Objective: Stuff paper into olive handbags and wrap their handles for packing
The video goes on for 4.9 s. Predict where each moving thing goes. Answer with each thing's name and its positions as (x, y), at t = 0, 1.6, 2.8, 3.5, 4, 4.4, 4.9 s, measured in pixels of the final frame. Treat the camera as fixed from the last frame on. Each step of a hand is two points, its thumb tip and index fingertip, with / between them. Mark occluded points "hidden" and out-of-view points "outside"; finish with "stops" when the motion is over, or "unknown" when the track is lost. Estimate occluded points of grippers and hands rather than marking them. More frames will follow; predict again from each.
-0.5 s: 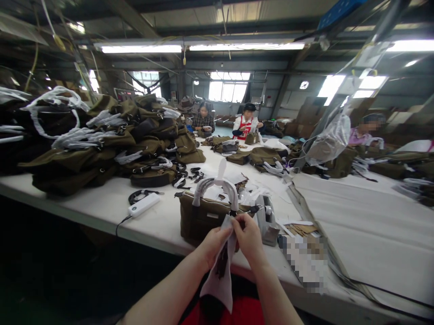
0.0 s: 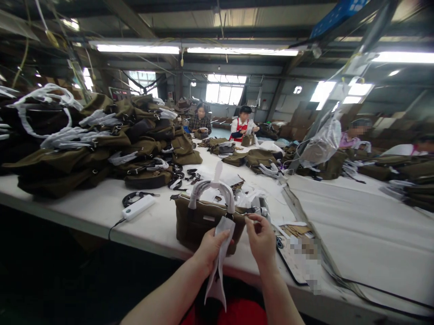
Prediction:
white tissue paper wrap: (220, 255) (218, 257) (214, 257) (216, 245) (217, 244) (214, 244) (209, 250)
left hand: (231, 228)/(230, 231) (233, 231)/(232, 232) (212, 250)/(217, 249) (210, 262)/(212, 235) unknown
right hand: (249, 219)/(250, 218) (232, 225)/(235, 234) (220, 254)/(218, 258) (216, 242)/(217, 251) (218, 239)/(216, 251) (216, 233)/(215, 247) (216, 233)/(214, 245)

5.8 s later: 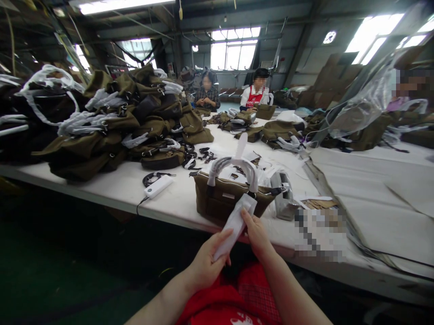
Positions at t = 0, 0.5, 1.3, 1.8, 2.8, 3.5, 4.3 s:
left hand: (231, 254)/(231, 229) (231, 246)/(234, 235) (242, 248)/(239, 248) (250, 251)/(244, 250) (248, 246)/(244, 246) (244, 241)/(242, 241) (235, 233)/(233, 226)
right hand: (243, 209)/(240, 221) (243, 211)/(240, 220) (301, 196)/(299, 202) (301, 199)/(296, 201) (291, 222)/(287, 227) (243, 245)/(244, 252) (301, 212)/(295, 215)

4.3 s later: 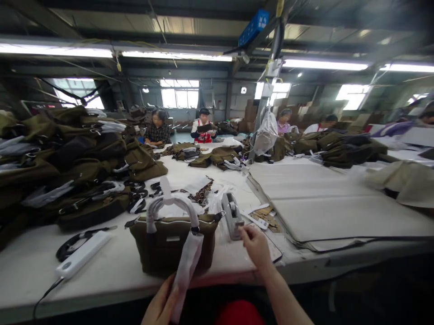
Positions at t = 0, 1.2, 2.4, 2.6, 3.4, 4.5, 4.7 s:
brown card hang tag: hidden hidden (271, 233) (270, 232) (276, 234) (145, 263) (144, 255)
left hand: (176, 286)/(180, 274) (154, 286)/(157, 276) (166, 274)/(139, 258) (178, 290)/(160, 268) (187, 292)/(188, 274) (134, 255)/(139, 258) (127, 245)/(132, 246)
right hand: (238, 230)/(236, 235) (267, 217)/(268, 214) (276, 230)/(277, 232) (271, 228)/(272, 231) (275, 215)/(275, 217) (167, 232)/(169, 234) (166, 224)/(165, 226)

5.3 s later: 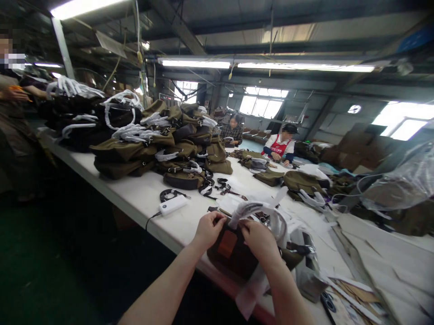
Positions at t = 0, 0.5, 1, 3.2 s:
left hand: (226, 219)/(227, 220) (225, 218)/(224, 224) (222, 218)/(225, 229) (234, 229)/(227, 227)
right hand: (243, 225)/(237, 226) (228, 224)/(232, 232) (230, 228)/(234, 236) (234, 233)/(236, 238)

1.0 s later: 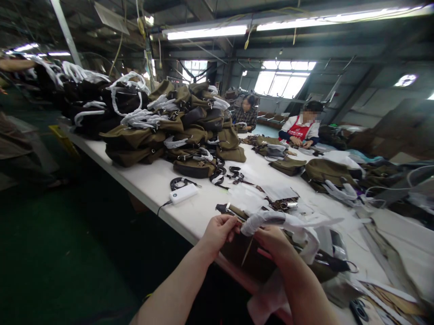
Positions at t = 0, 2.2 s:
olive handbag with tassel: (261, 257) (259, 247)
left hand: (239, 215)/(242, 226) (253, 228)/(243, 223)

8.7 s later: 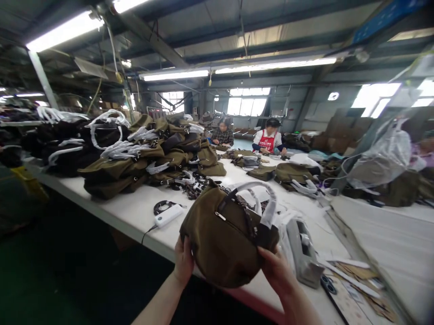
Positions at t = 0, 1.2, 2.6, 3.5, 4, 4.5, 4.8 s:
olive handbag with flower charm: (224, 237) (236, 252) (227, 255) (219, 252) (220, 254) (219, 258) (218, 259)
leopard-print flower charm: hidden hidden (226, 263) (224, 258) (227, 269) (220, 269) (211, 251)
left hand: (184, 235)/(189, 224) (246, 301)/(234, 261) (227, 242)/(238, 230) (215, 250)/(232, 224) (216, 247)/(221, 232) (216, 254)/(226, 245) (221, 256)/(224, 246)
right hand: (260, 247)/(259, 233) (249, 260)/(246, 250) (243, 234)/(236, 229) (247, 206)/(232, 214) (242, 251)/(239, 253) (221, 270)/(224, 289) (238, 265)/(240, 252)

